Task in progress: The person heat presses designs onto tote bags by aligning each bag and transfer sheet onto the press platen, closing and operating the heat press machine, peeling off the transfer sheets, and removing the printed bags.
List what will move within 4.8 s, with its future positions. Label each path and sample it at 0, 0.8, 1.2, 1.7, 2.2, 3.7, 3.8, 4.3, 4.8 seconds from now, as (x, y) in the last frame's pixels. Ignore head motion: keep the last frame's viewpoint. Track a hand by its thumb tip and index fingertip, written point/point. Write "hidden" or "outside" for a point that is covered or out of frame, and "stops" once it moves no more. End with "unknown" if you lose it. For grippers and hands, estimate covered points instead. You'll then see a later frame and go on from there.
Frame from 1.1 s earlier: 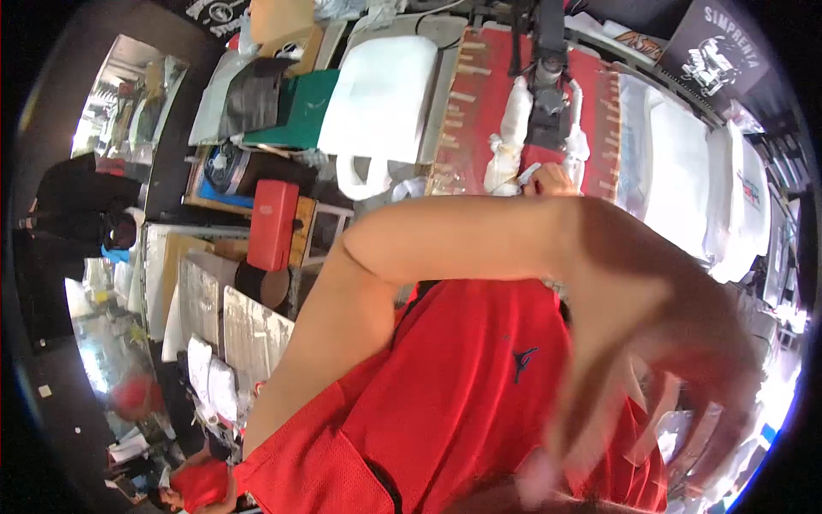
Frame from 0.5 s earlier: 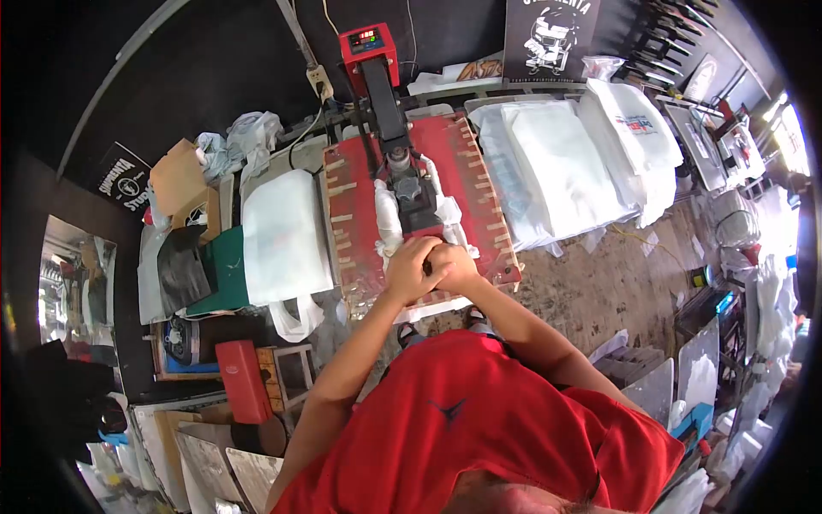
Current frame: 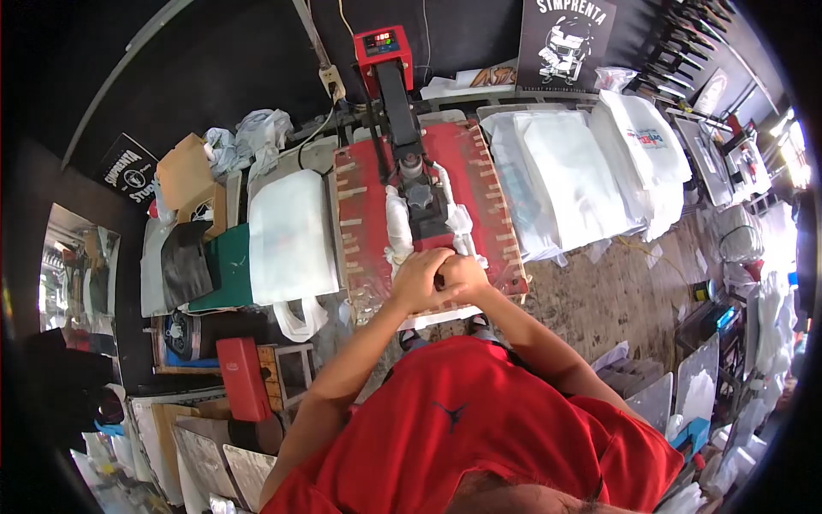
red heat press top with lever handle: (425, 218) (424, 219) (422, 217) (418, 217) (419, 217) (424, 217) (424, 216) (423, 231) (426, 239)
left hand: (464, 286)/(452, 248) (456, 272)/(447, 244) (452, 267)/(444, 247) (453, 267)/(443, 248) (454, 268)/(442, 249) (453, 267)/(444, 249) (453, 267)/(444, 248) (429, 194)/(392, 176) (418, 184)/(400, 197)
right hand: (439, 281)/(440, 274) (431, 275)/(436, 263) (431, 275)/(435, 265) (432, 276)/(438, 268) (432, 276)/(438, 268) (433, 278)/(438, 270) (432, 277)/(437, 269) (426, 273)/(434, 270) (422, 281)/(439, 282)

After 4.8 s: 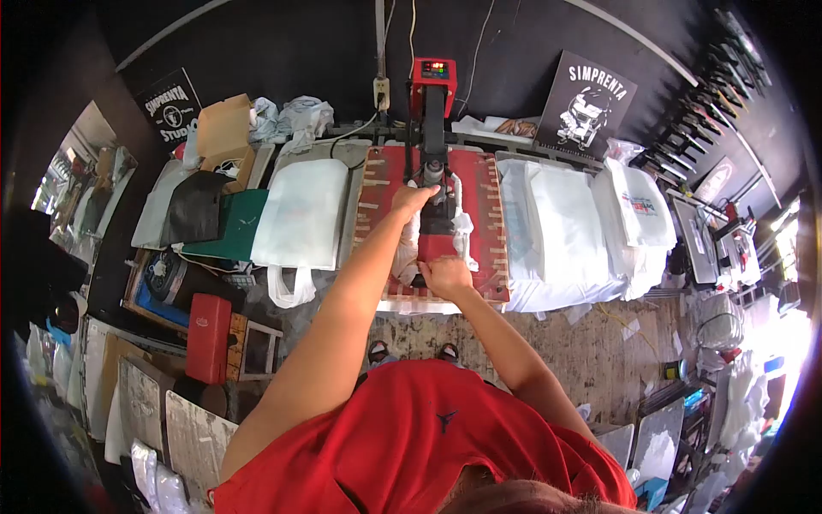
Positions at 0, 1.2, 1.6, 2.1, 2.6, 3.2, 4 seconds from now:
red heat press top with lever handle: (434, 225) (419, 216) stops
white tote bag with printed logo: (424, 307) (424, 307) (424, 307) (391, 295) (374, 290) (265, 323) (290, 250)
left hand: (438, 184)/(418, 195) (377, 338)/(375, 343) (397, 327)/(387, 328) (428, 316)/(433, 283) (341, 314)/(340, 296) (205, 337)/(207, 338) (262, 271)/(266, 273)
right hand: (420, 262)/(434, 271) (474, 330)/(470, 335) (471, 309)/(466, 313) (435, 309)/(429, 314) (459, 282)/(459, 262) (292, 271)/(292, 267) (320, 243)/(325, 236)

